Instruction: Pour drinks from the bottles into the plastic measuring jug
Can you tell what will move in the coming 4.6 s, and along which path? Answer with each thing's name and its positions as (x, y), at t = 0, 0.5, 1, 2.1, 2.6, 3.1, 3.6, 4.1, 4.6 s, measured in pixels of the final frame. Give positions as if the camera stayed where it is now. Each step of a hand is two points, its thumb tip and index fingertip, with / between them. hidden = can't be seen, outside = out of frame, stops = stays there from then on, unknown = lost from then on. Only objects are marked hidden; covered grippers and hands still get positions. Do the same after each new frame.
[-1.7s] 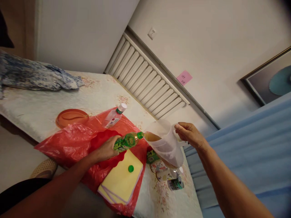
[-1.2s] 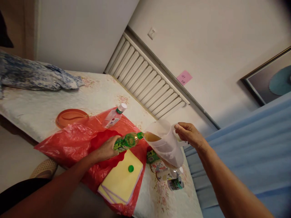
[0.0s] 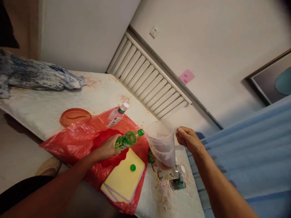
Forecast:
translucent plastic measuring jug: (162, 144) (154, 144) (136, 132) (127, 136) stops
green tea bottle: (126, 140) (125, 138) (112, 122) (102, 138) (124, 172) (137, 187) (142, 190) (141, 190) (142, 193)
green bottle cap: (133, 168) (133, 168) (133, 168) (136, 169) (147, 175) (191, 197) (198, 208) (195, 209) (192, 207)
left hand: (118, 150)/(124, 140) (118, 148)/(122, 136) (113, 132)/(107, 122) (108, 150)/(98, 139) (124, 189)/(118, 169) (132, 204)/(132, 180) (137, 207)/(137, 183) (133, 207)/(136, 183) (137, 210)/(138, 187)
right hand: (177, 128)/(181, 137) (180, 131)/(178, 143) (163, 130)/(159, 141) (133, 171)/(137, 162) (140, 174)/(140, 170) (173, 187)/(171, 178) (178, 195)/(175, 186) (175, 195)/(171, 188) (173, 194)/(171, 191)

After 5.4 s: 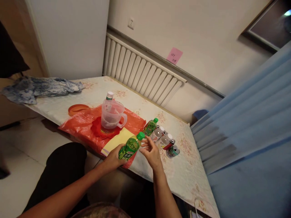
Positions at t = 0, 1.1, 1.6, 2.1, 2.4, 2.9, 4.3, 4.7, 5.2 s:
green tea bottle: (130, 148) (165, 155) (174, 154) (174, 149) (173, 149) (173, 148) stops
green bottle cap: (141, 136) (177, 150) (183, 153) (180, 147) (179, 145) (178, 144) stops
left hand: (126, 159)/(128, 146) (131, 143)/(132, 137) (129, 142)/(130, 136) stops
right hand: (139, 148)/(144, 136) (160, 161)/(163, 158) (168, 159)/(171, 156) (167, 153)/(170, 151) (165, 156)/(170, 153) stops

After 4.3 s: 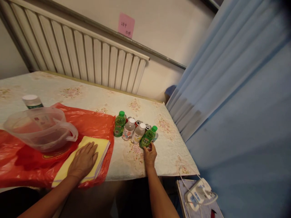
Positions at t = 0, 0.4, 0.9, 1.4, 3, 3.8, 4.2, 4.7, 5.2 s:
green tea bottle: (148, 137) (148, 138) (148, 137) (148, 138) hidden (112, 146) stops
green bottle cap: (155, 128) (155, 129) (155, 128) (155, 129) hidden hidden (145, 132) stops
clear water bottle with red, white and green label: (37, 109) (37, 109) (37, 109) (37, 109) (30, 118) (96, 138) (102, 149) (92, 162) (88, 162)
white bottle cap: (30, 99) (30, 99) (30, 99) (30, 99) (31, 101) (91, 121) (77, 135) (92, 138) hidden
left hand: (97, 153)/(97, 145) (97, 153)/(97, 145) (97, 153)/(97, 145) (96, 154)/(97, 146) (90, 164)/(96, 158) (95, 156)/(86, 139) (90, 162)/(91, 145) (73, 182)/(84, 157) (65, 185)/(80, 157)
right hand: (145, 146)/(150, 142) (146, 147)/(150, 142) (146, 147)/(150, 142) (147, 148)/(150, 145) (30, 106)/(28, 102) (89, 125)/(89, 122) (74, 139)/(75, 135) (92, 135)/(95, 134) unknown

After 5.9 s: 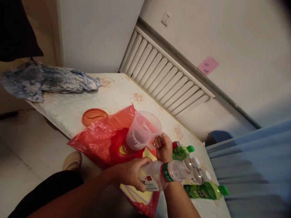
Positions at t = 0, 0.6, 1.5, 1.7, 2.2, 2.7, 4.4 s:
translucent plastic measuring jug: (142, 131) (187, 136) (189, 153) (189, 151) (190, 149) (190, 147) (192, 147)
clear water bottle with red, white and green label: (157, 174) (147, 145) (145, 142) stops
left hand: (144, 195)/(153, 170) (143, 159)/(145, 142) (140, 153)/(141, 140) stops
right hand: (163, 133)/(163, 143) (218, 133)/(220, 148) (212, 137)/(217, 147) (210, 134)/(215, 145) (205, 131)/(217, 142) (202, 129)/(217, 139) (203, 129)/(217, 137)

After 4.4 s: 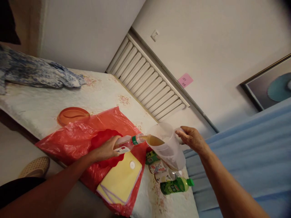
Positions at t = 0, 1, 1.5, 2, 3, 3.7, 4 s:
translucent plastic measuring jug: (167, 146) (168, 146) (166, 148) (159, 150) (122, 110) (123, 126) (119, 133)
clear water bottle with red, white and green label: (126, 144) (126, 144) (126, 144) (126, 144) hidden (131, 163) (134, 172)
right hand: (175, 131)/(185, 137) (175, 131)/(186, 137) (174, 132)/(184, 140) (174, 135)/(179, 145) (139, 109)/(139, 113) (144, 125)/(143, 131) (140, 132)/(138, 140)

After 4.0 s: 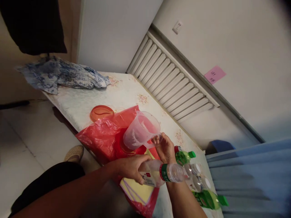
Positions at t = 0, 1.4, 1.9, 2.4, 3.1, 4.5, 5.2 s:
clear water bottle with red, white and green label: (156, 173) (158, 181) (159, 179) (160, 176) (160, 175) outside outside
white bottle cap: hidden (173, 167) (194, 175) (191, 174) (183, 172) outside outside
left hand: (141, 186)/(152, 166) (147, 192)/(155, 172) unknown
right hand: (162, 132)/(161, 140) (170, 171)/(171, 164) (187, 180)/(186, 166) (186, 180)/(181, 167) (183, 187)/(184, 160) outside outside/(219, 215)

